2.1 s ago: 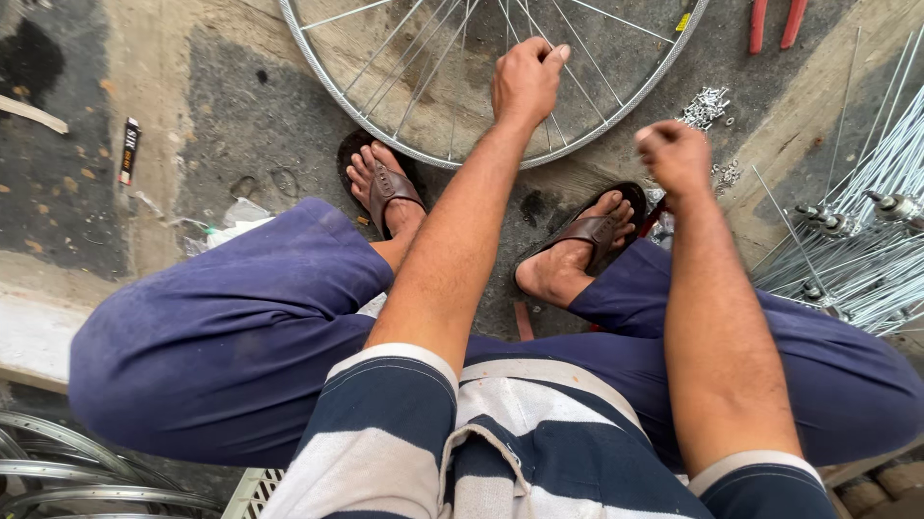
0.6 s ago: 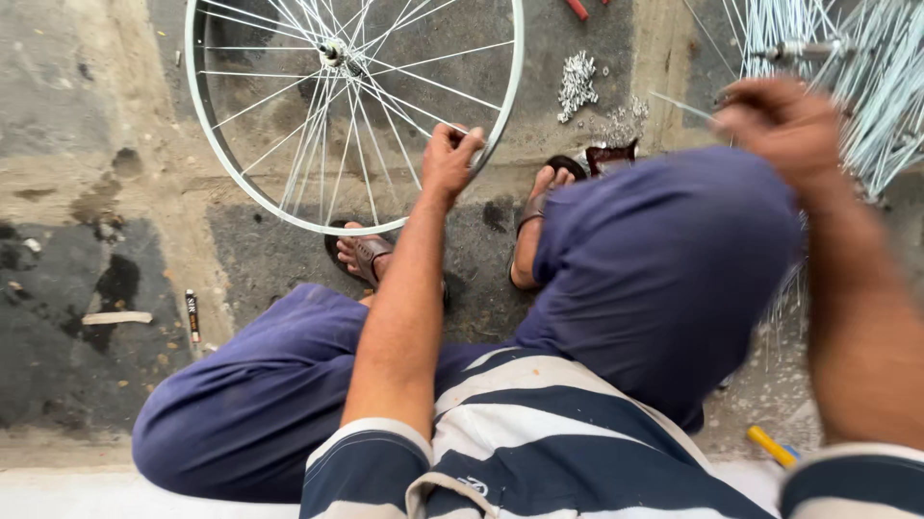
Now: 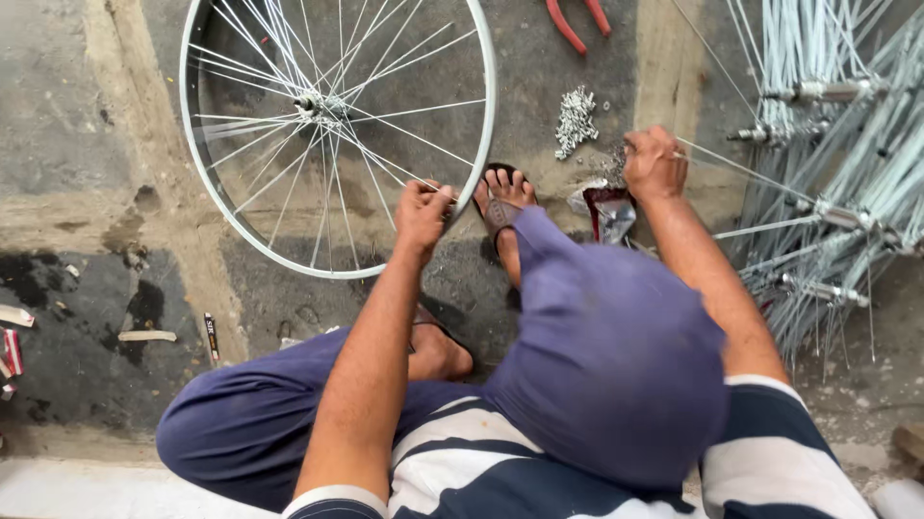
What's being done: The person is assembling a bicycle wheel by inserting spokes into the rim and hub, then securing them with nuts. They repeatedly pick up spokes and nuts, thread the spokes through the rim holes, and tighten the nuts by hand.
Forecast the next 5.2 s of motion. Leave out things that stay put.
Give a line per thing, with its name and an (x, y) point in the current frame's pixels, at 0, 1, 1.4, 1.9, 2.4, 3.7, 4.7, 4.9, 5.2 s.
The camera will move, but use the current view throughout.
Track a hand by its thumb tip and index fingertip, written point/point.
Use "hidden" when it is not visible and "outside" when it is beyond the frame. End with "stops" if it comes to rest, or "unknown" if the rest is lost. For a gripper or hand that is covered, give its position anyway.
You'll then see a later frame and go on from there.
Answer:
spoked bicycle wheel: (329, 110) (344, 111) (342, 119) (349, 118) (356, 132) (361, 154) (367, 161) (374, 163) (390, 168)
small silver spoke nut: hidden hidden hidden hidden hidden (544, 182) (537, 182) (532, 189) (516, 196)
left hand: (447, 189)/(438, 187) (492, 177)/(484, 174) stops
right hand: (631, 150)/(629, 140) (622, 158)/(620, 152) (613, 154)/(614, 151) (610, 137)/(606, 135) (599, 145)/(604, 151) (550, 174)/(549, 173) (546, 179)/(543, 171) (538, 189)/(535, 181) (521, 196)/(521, 184)

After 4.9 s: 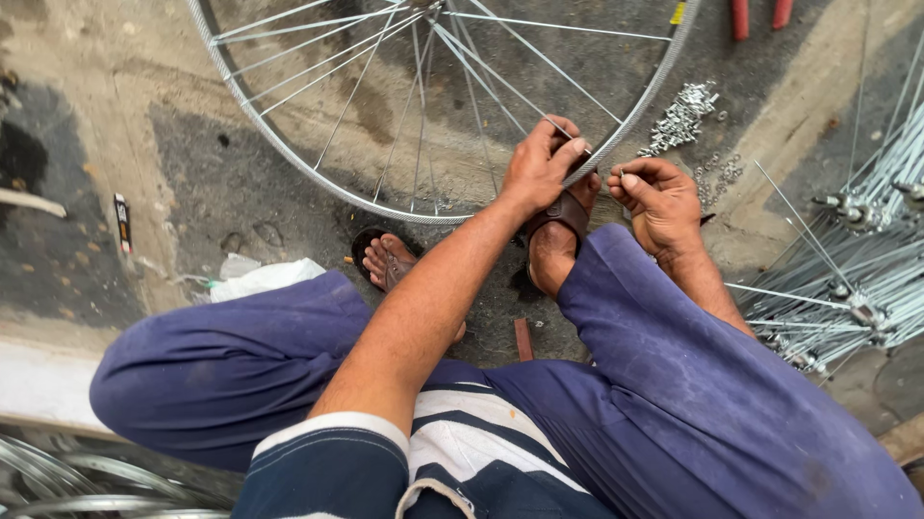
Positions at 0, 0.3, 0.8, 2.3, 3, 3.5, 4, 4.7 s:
spoked bicycle wheel: (436, 55) (448, 70) (445, 75) outside (420, 2) (430, 3) outside outside
small silver spoke nut: (621, 173) (599, 172) (598, 165) (593, 169) hidden hidden hidden hidden
left hand: (578, 141)/(574, 132) (583, 140)/(574, 132) (582, 139)/(574, 134) (589, 154)/(580, 148) (587, 148)/(576, 148) (592, 153)/(579, 151) (591, 148)/(578, 147) (591, 148)/(581, 143)
right hand: (629, 176)/(629, 165) (604, 175)/(611, 161) (601, 158)/(621, 152) (596, 168)/(600, 155) (682, 188)/(685, 184) (691, 174)/(691, 168) (695, 154)/(699, 143) (702, 152)/(702, 147)

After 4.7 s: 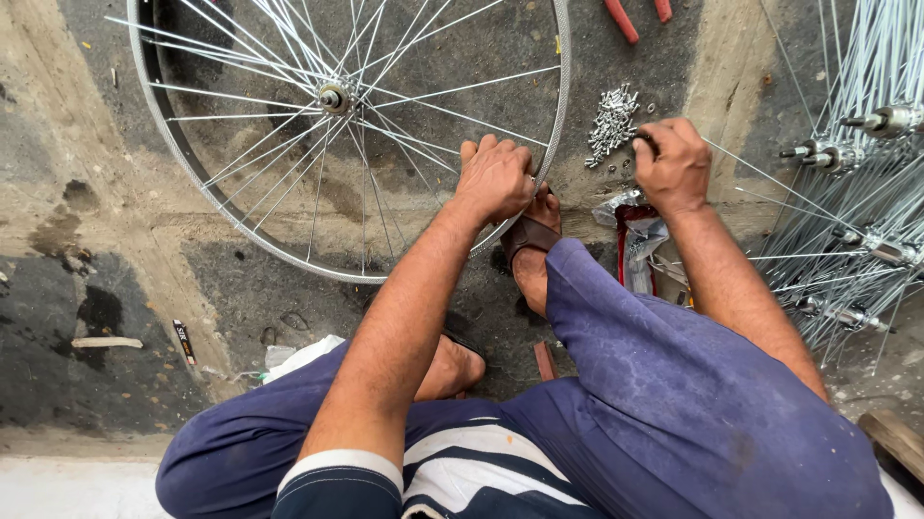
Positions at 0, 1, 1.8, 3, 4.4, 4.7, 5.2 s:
spoked bicycle wheel: (344, 101) (357, 121) (357, 121) (378, 144) (364, 150) (350, 123) (351, 104)
small silver spoke nut: hidden (579, 165) (556, 186) (561, 151) (539, 184) stops
left hand: (528, 170)/(522, 167) (551, 175)/(547, 167) (546, 184)/(551, 170) (502, 192)/(487, 184) (514, 174)/(501, 169) (537, 171)/(529, 155) (536, 172)/(529, 155)
right hand: (644, 137)/(644, 132) (590, 164)/(585, 163) (565, 191)/(562, 179) (567, 153)/(569, 141) (538, 177)/(545, 168) (541, 181)/(545, 173) (538, 185)/(544, 178)

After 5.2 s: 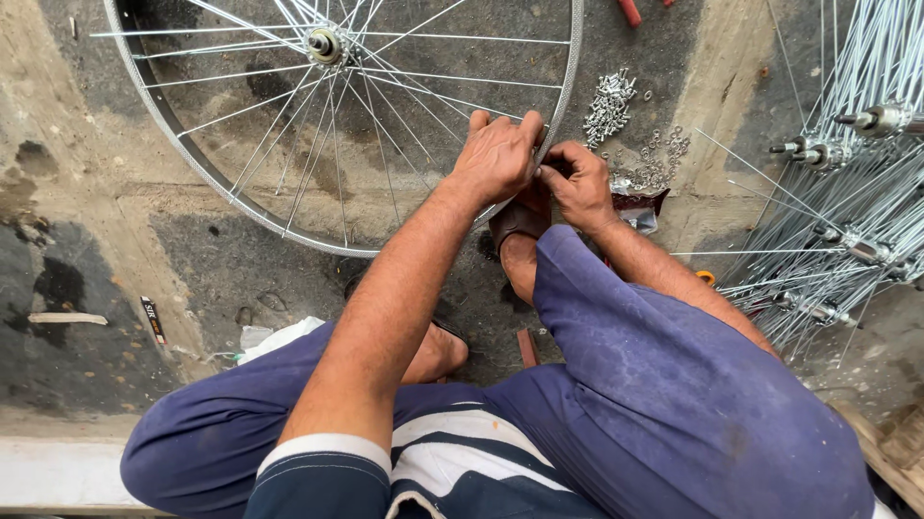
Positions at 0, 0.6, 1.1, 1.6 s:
right hand: (539, 169)/(545, 161) (606, 159)/(610, 152) (665, 147)/(666, 142) (664, 150)/(666, 145)

